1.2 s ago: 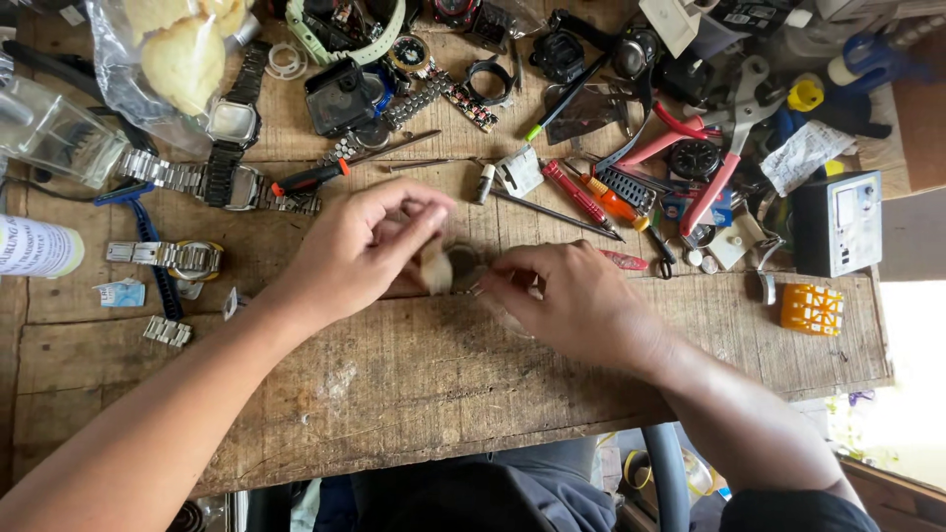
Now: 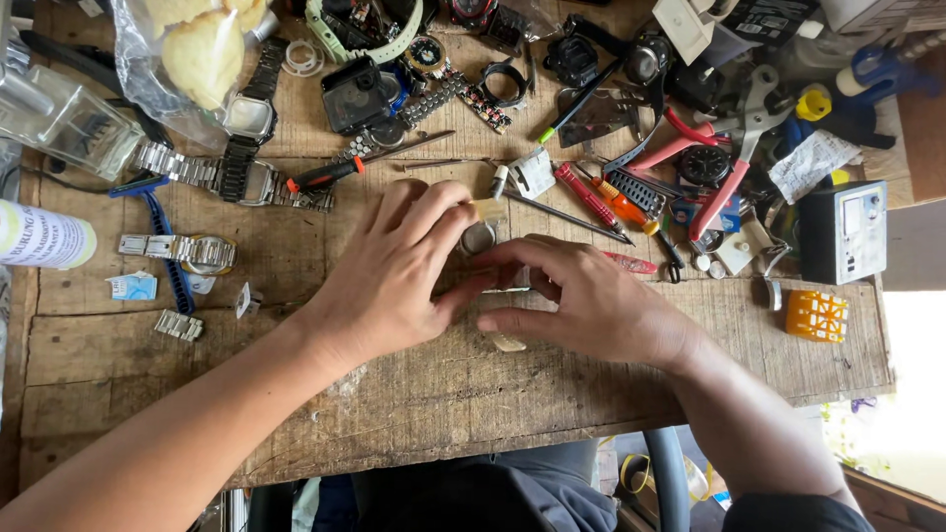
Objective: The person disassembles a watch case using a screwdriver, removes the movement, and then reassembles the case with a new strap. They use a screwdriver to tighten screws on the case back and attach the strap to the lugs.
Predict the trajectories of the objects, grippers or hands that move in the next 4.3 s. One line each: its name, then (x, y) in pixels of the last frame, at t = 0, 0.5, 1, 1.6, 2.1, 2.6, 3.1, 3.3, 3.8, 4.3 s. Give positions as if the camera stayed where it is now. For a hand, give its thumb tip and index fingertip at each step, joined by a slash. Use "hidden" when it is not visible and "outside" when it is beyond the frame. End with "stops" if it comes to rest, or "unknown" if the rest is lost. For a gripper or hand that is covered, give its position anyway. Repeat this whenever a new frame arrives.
watch with translucent strap: (479, 241) (480, 259) (484, 266) stops
small black screwdriver: hidden hidden (557, 191) (539, 206) (515, 222) (513, 223) (512, 227) (512, 235) stops
left hand: (485, 283)/(469, 220) (490, 322)/(483, 223) (504, 323)/(488, 208) (505, 318)/(489, 207) (505, 322)/(486, 214) (506, 321)/(488, 214) (504, 321)/(486, 211) (501, 322)/(483, 237) (500, 320)/(477, 263) (498, 320)/(476, 263)
right hand: (484, 328)/(481, 269) (501, 332)/(483, 292) (559, 203)/(523, 183) (540, 219)/(539, 192) (524, 223)/(523, 204) (525, 218)/(525, 205) (523, 225)/(526, 210) (516, 238)/(529, 223) (515, 243)/(513, 218) (523, 237)/(510, 222)

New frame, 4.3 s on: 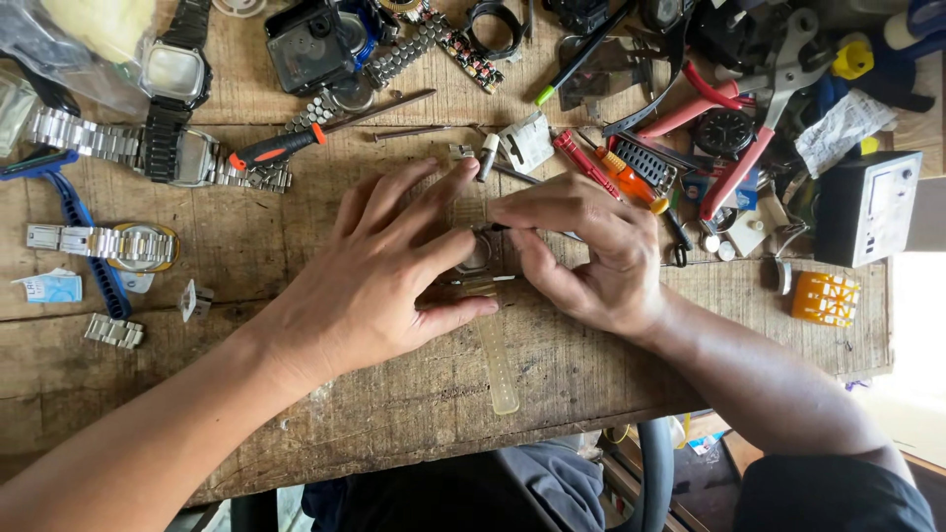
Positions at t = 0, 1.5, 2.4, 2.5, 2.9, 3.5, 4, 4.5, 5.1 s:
watch with translucent strap: (476, 253) (475, 253) (473, 258) (475, 260) (474, 265) (469, 260) (468, 260) (473, 260) (463, 233)
left hand: (488, 316)/(462, 251) (490, 315)/(462, 254) (491, 315)/(469, 244) (491, 315)/(467, 247) (494, 319)/(492, 229) (490, 322)/(471, 242) (493, 323)/(464, 248) (494, 315)/(459, 244) (486, 285)/(444, 227)
right hand: (518, 228)/(503, 211) (506, 221)/(504, 182) (489, 238)/(494, 212) (495, 237)/(487, 203) (490, 251)/(487, 213) (507, 224)/(503, 204) (513, 223)/(511, 203) (522, 221)/(524, 192) (514, 226)/(518, 203)

